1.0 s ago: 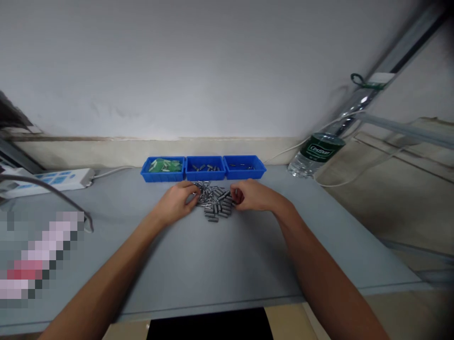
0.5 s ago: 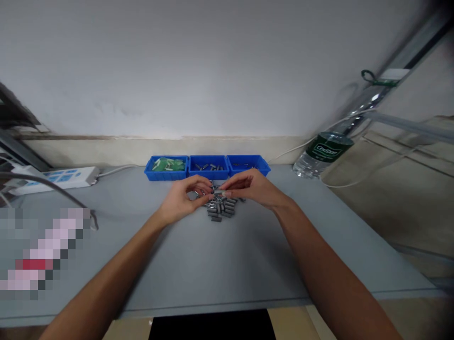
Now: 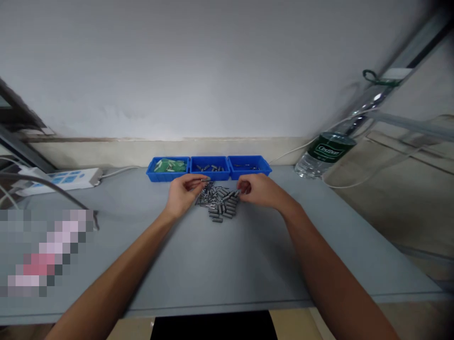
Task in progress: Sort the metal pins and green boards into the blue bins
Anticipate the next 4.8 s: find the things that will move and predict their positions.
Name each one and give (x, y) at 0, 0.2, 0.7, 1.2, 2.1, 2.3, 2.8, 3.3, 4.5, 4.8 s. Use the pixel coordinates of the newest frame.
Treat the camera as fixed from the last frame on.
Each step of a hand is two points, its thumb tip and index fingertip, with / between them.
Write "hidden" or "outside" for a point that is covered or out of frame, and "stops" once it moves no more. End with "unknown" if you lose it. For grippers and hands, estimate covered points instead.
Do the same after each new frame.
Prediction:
metal pin: hidden (242, 191) (218, 189) (209, 181) hidden hidden hidden hidden hidden hidden
metal pin: hidden hidden hidden hidden (222, 190) (220, 190) (202, 168) hidden hidden hidden
left hand: (208, 184)/(207, 178) (205, 180)/(203, 165) (218, 194)/(216, 187) (211, 184)/(209, 180) (221, 194)/(218, 189) (221, 196)/(217, 190) (204, 175)/(201, 168) (208, 185)/(209, 182) stops
right hand: (239, 196)/(236, 192) (244, 200)/(239, 194) (223, 195)/(221, 187) (235, 194)/(228, 191) (229, 195)/(225, 188) (226, 197)/(224, 190) (235, 198)/(232, 192) (230, 196)/(228, 192) (238, 199)/(232, 198) (236, 199)/(231, 194)

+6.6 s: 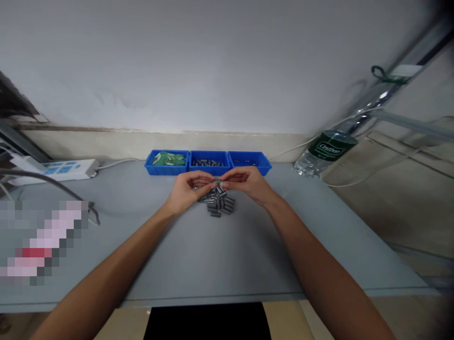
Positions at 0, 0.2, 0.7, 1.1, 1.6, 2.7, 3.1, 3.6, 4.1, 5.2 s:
metal pin: (218, 182) (218, 181) (201, 162) hidden hidden hidden hidden hidden hidden hidden
metal pin: hidden hidden hidden (227, 181) (215, 181) hidden hidden hidden hidden hidden
metal pin: hidden hidden hidden hidden hidden (218, 181) (215, 180) (204, 162) hidden hidden
left hand: (218, 186)/(216, 180) (217, 185)/(215, 180) (203, 173)/(200, 160) (205, 175)/(206, 169) (217, 183)/(217, 179) (209, 178)/(209, 173) (216, 182)/(214, 178) (208, 171)/(204, 160) (214, 180)/(215, 176) (205, 175)/(203, 158)
right hand: (221, 187)/(219, 179) (220, 186)/(223, 178) (223, 189)/(222, 184) (225, 186)/(224, 181) (220, 186)/(219, 177) (218, 183)/(217, 179) (218, 186)/(218, 179) (226, 195)/(222, 192) (223, 190)/(218, 185) (235, 198)/(230, 192)

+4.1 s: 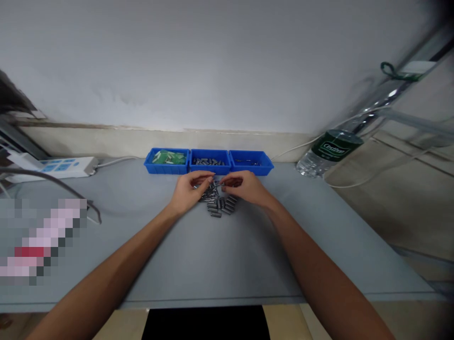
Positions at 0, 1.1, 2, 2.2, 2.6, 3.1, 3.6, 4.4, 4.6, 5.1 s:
metal pin: hidden hidden hidden hidden hidden (232, 192) (222, 184) hidden hidden hidden
metal pin: hidden hidden hidden hidden hidden hidden hidden hidden (231, 194) (221, 183)
left hand: (214, 179)/(216, 176) (205, 174)/(203, 157) (221, 185)/(218, 182) (220, 186)/(217, 182) (211, 176)/(207, 162) (214, 183)/(218, 177) (221, 187)/(219, 181) (209, 177)/(209, 163) (210, 180)/(214, 173) (220, 185)/(219, 180)
right hand: (223, 189)/(219, 185) (235, 198)/(231, 192) (224, 189)/(225, 182) (222, 189)/(223, 182) (231, 199)/(227, 192) (232, 196)/(228, 192) (225, 190)/(225, 182) (234, 206)/(228, 200) (233, 199)/(228, 194) (223, 189)/(222, 183)

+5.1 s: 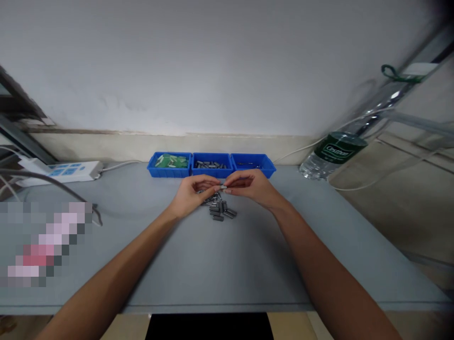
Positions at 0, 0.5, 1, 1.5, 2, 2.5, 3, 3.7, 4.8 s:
metal pin: (232, 212) (232, 212) (234, 206) (225, 185) (210, 173) hidden hidden hidden hidden
metal pin: hidden hidden hidden hidden hidden (231, 197) (222, 188) (209, 173) hidden
metal pin: (228, 215) (228, 215) (228, 215) (228, 215) (228, 215) (228, 215) (228, 215) (228, 215) (222, 187)
left hand: (222, 188)/(221, 183) (218, 185)/(216, 180) (213, 180)/(214, 172) (222, 190)/(221, 183) (213, 180)/(211, 174) (210, 180)/(214, 181) (219, 189)/(219, 184) (210, 179)/(208, 173) (221, 188)/(219, 185)
right hand: (224, 193)/(224, 186) (225, 200)/(228, 191) (237, 211)/(230, 204) (229, 191)/(228, 184) (224, 205)/(224, 194) (235, 203)/(228, 199) (225, 193)/(225, 187) (226, 210)/(229, 202) (224, 193)/(222, 185)

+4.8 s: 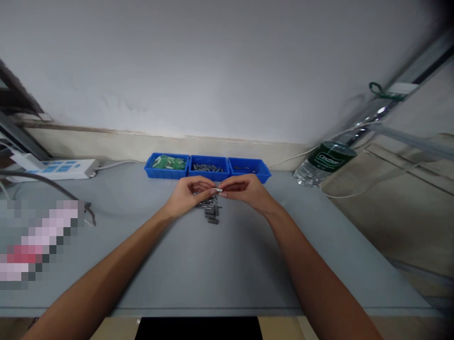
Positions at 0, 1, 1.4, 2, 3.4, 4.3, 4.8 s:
metal pin: hidden hidden (219, 200) (215, 188) hidden hidden hidden
metal pin: hidden hidden hidden hidden (217, 209) (214, 187) hidden
left hand: (217, 191)/(215, 188) (208, 187)/(211, 181) (209, 188)/(213, 184) (214, 189)/(213, 185) (201, 181)/(206, 177) (213, 188)/(211, 187) (206, 183)/(205, 169)
right hand: (220, 196)/(218, 188) (217, 212)/(218, 207) (220, 203)/(216, 200) (217, 193)/(219, 186) (221, 214)/(213, 210) (212, 197)/(218, 187) (213, 220)/(210, 211)

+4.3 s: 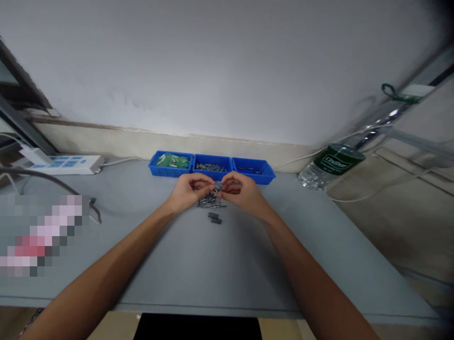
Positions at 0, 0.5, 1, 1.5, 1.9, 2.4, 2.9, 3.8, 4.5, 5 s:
metal pin: (213, 215) (213, 215) (216, 204) (218, 185) (217, 187) hidden hidden hidden hidden hidden
metal pin: (216, 221) (216, 221) (216, 221) (216, 221) (216, 221) (215, 219) (222, 194) (212, 177) hidden hidden
left hand: (217, 187)/(214, 186) (210, 181)/(209, 168) (209, 181)/(210, 176) (216, 186)/(216, 184) (216, 186)/(214, 182) (204, 176)/(207, 167) (207, 181)/(211, 181) (211, 180)/(208, 175) (197, 195)/(205, 184) (191, 198)/(201, 190)
right hand: (215, 196)/(222, 187) (215, 219)/(213, 210) (218, 210)/(213, 204) (218, 191)/(221, 186) (217, 194)/(222, 186) (219, 223)/(214, 216) (221, 197)/(217, 193) (220, 184)/(223, 179) (231, 188)/(225, 185) (229, 188)/(223, 186)

